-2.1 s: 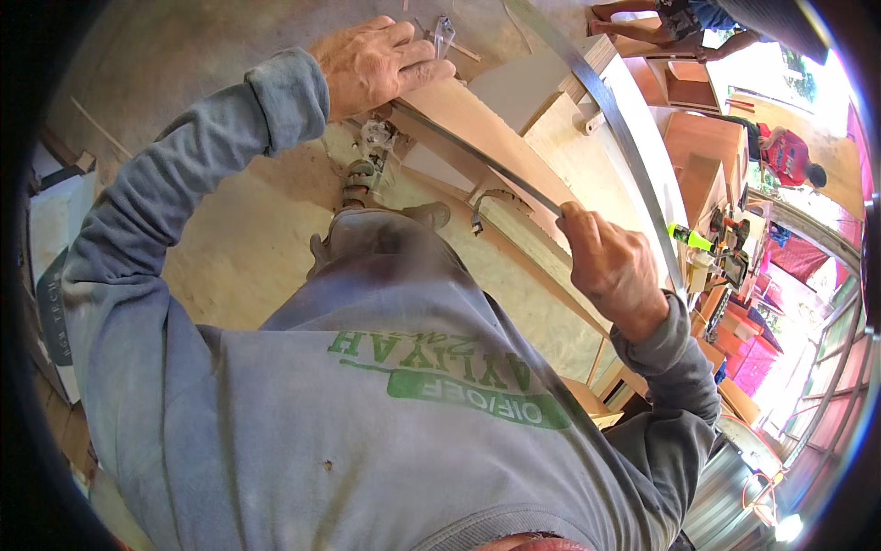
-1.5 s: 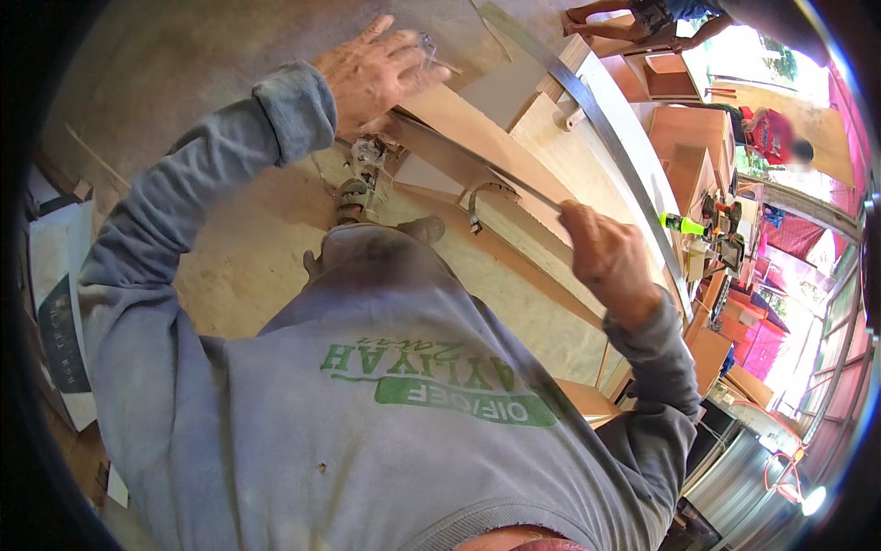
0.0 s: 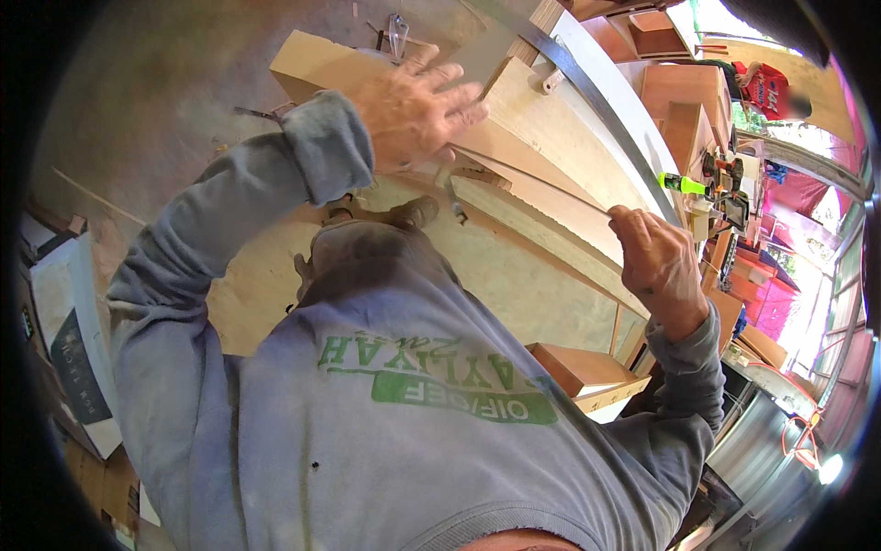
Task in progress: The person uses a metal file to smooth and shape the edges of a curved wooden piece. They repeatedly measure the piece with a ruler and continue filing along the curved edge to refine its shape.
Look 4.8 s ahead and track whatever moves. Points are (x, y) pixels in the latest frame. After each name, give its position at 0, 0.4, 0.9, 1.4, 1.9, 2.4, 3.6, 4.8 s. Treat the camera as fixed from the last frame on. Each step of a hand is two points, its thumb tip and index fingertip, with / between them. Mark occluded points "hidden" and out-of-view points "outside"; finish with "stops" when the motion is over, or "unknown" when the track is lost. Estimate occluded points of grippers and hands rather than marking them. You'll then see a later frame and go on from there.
short steel ruler: (530, 176) (520, 176) (507, 170) (529, 186) (536, 199) (561, 207) (540, 206) (563, 224)
left hand: (447, 151)/(484, 101) (428, 131)/(471, 99) (428, 113)/(475, 98) (453, 151)/(489, 107) (458, 144)/(489, 116) (482, 169)/(518, 135) (477, 154)/(513, 129) (503, 168)/(529, 146)
right hand: (623, 232)/(616, 217) (618, 240)/(612, 227) (600, 230)/(582, 206) (620, 243)/(601, 217) (616, 253)/(612, 243) (642, 262)/(638, 249) (614, 259)/(613, 248) (634, 274)/(635, 264)

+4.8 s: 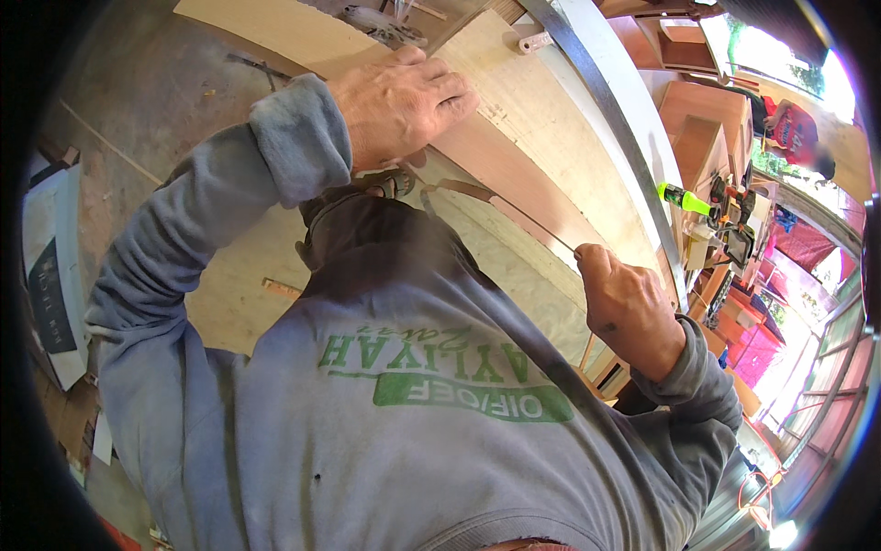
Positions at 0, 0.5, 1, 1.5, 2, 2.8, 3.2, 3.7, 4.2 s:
short steel ruler: (507, 204) (501, 205) (542, 226) (539, 215) (585, 243) (607, 266) (576, 265) (532, 215) (533, 209)
left hand: (428, 120)/(467, 95) (427, 118)/(457, 90) (463, 164)/(509, 121) (454, 155)/(498, 103) (488, 138)/(538, 110) (481, 173)/(521, 123) (468, 168)/(514, 127) (452, 139)/(506, 110) (445, 137)/(505, 115)
right hand: (594, 287)/(597, 274) (571, 264)/(568, 254) (625, 307)/(622, 297) (600, 281)/(601, 272) (636, 290)/(644, 290) (652, 289)/(641, 270) (638, 272)/(611, 264) (609, 289)/(581, 253) (604, 281)/(575, 252)

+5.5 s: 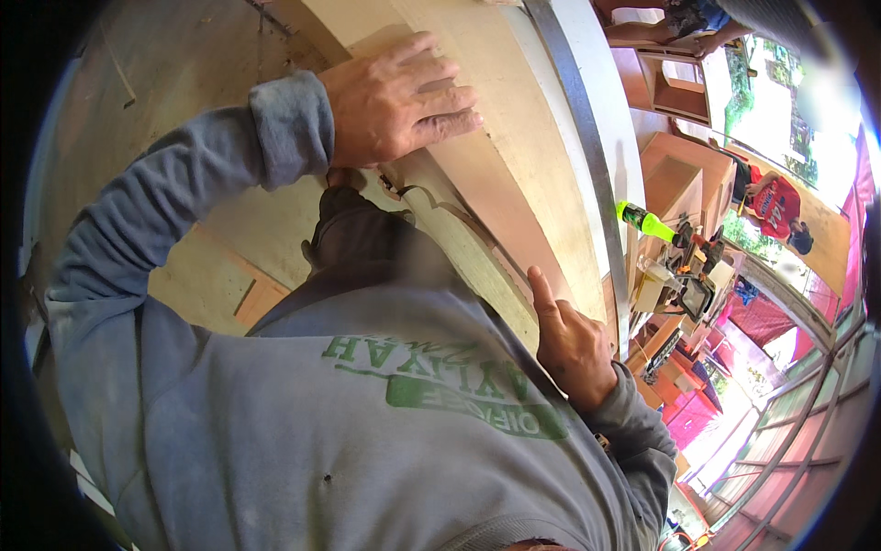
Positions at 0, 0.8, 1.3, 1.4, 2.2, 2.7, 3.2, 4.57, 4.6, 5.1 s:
short steel ruler: (482, 223) (545, 319) (586, 327) (579, 326) (596, 292) (639, 383) (280, 323) (228, 194) (239, 187) (328, 81)
left hand: (422, 134)/(475, 115) (412, 155)/(469, 111) (393, 123)/(437, 97) (352, 78)/(385, 41) (413, 155)/(381, 92) (250, 286)/(237, 276) (197, 60)/(180, 24) (342, 62)/(402, 36) (350, 64)/(409, 37) (311, 32)/(388, 2)
right hand: (550, 324)/(532, 268) (605, 379)/(602, 367) (579, 386)/(578, 373) (577, 384)/(572, 372) (581, 361)/(572, 346) (538, 408)/(545, 397) (351, 369)/(363, 366) (303, 315)/(304, 302) (302, 311)/(301, 295) (404, 217)/(412, 209)

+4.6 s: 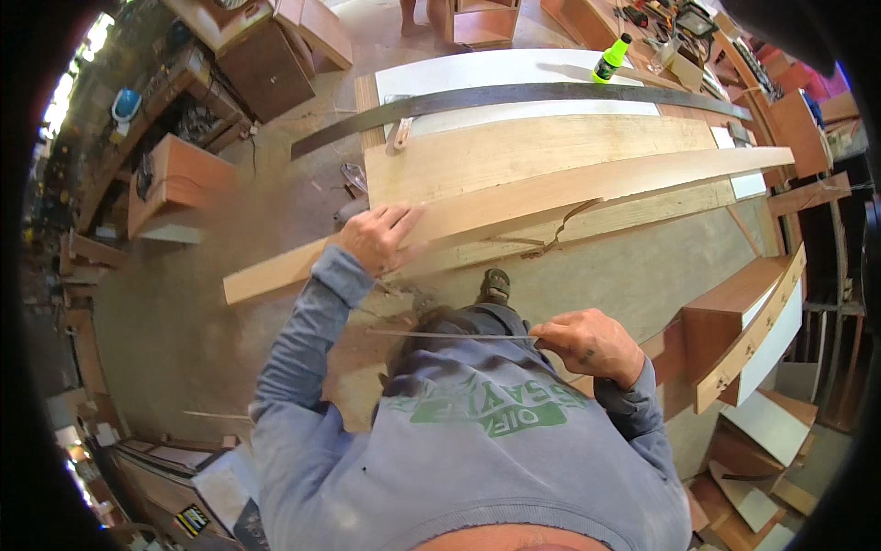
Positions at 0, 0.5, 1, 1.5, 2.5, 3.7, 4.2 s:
short steel ruler: (454, 336) (428, 259) (433, 228) (453, 240) (474, 231) (498, 210) (496, 210)
left hand: (421, 245)/(418, 206) (389, 259)/(390, 210) (378, 243)/(392, 214) (390, 261)/(383, 219) (411, 253)/(412, 217) (431, 236)/(426, 189) (424, 240)/(421, 188)
right hand: (546, 345)/(537, 339) (518, 251)/(515, 245) (522, 202)/(513, 195) (525, 223)/(525, 214) (544, 210)/(531, 200) (601, 183)/(533, 202) (616, 181)/(540, 195)

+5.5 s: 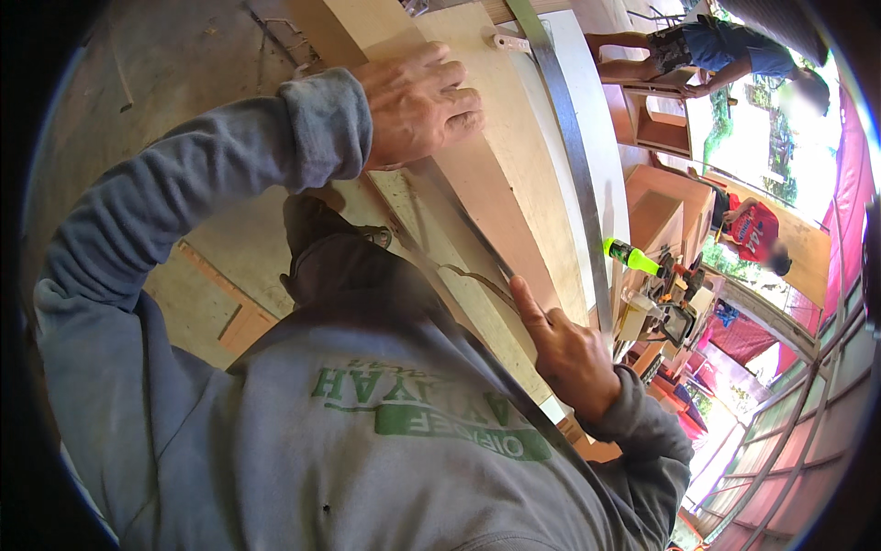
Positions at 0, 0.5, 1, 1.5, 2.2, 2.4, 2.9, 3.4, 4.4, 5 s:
short steel ruler: (475, 229) (493, 245) (482, 241) (487, 246) (588, 296) (579, 300) (586, 316) (544, 275) outside outside
left hand: (436, 132)/(471, 113) (448, 154)/(493, 134) (436, 161)/(483, 125) (441, 173)/(495, 91) (510, 239)/(446, 194) (528, 293)/(481, 242) (477, 260)/(515, 241) (179, 137)/(165, 102) outside outside
right hand: (544, 343)/(518, 280) (561, 358)/(536, 295) (540, 342)/(519, 288) (545, 347)/(531, 299) (563, 378)/(588, 357) (556, 379)/(580, 359) (544, 388)/(573, 369) (440, 375)/(490, 345) (254, 157)/(289, 113) (307, 116)/(345, 76)

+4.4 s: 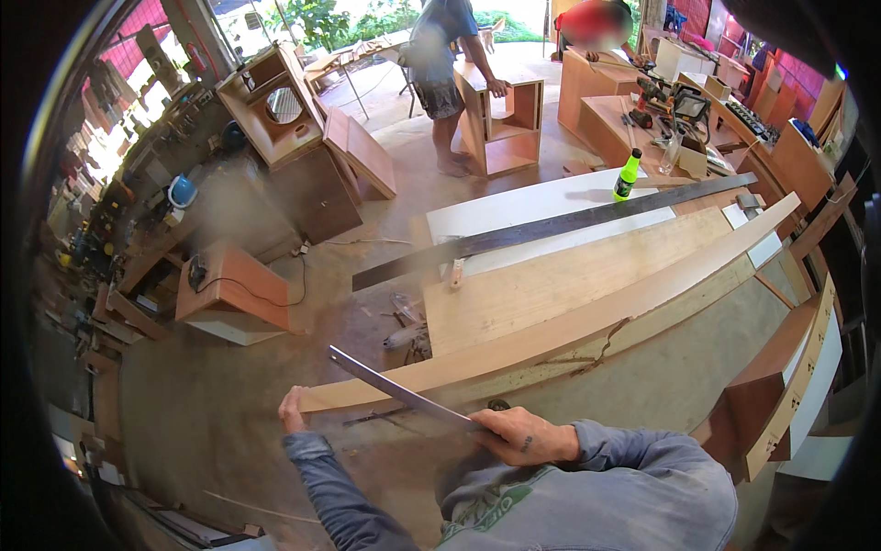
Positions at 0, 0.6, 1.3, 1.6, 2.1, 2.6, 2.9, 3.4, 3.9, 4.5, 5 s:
short steel ruler: (406, 395) (412, 357) (355, 313) (333, 312) (329, 311) (317, 366) (316, 369) (348, 385) (322, 379) (316, 391) (318, 398)
left hand: (290, 386)/(298, 386) (294, 389)/(303, 389) (333, 375)/(334, 387) (339, 361)/(348, 360) (338, 345)/(337, 353) (286, 325)/(289, 336) (273, 360)/(301, 366) (322, 401)/(329, 398) (292, 394)/(324, 386) (289, 381)/(314, 388) (294, 391)/(314, 394)
right hand: (478, 443)/(467, 422) (472, 415)/(461, 395) (380, 383)/(376, 382) (348, 367)/(348, 363) (342, 364)/(340, 362) (337, 415)/(345, 401) (355, 410)/(351, 386) (377, 405)/(370, 390) (349, 389)/(330, 382) stops

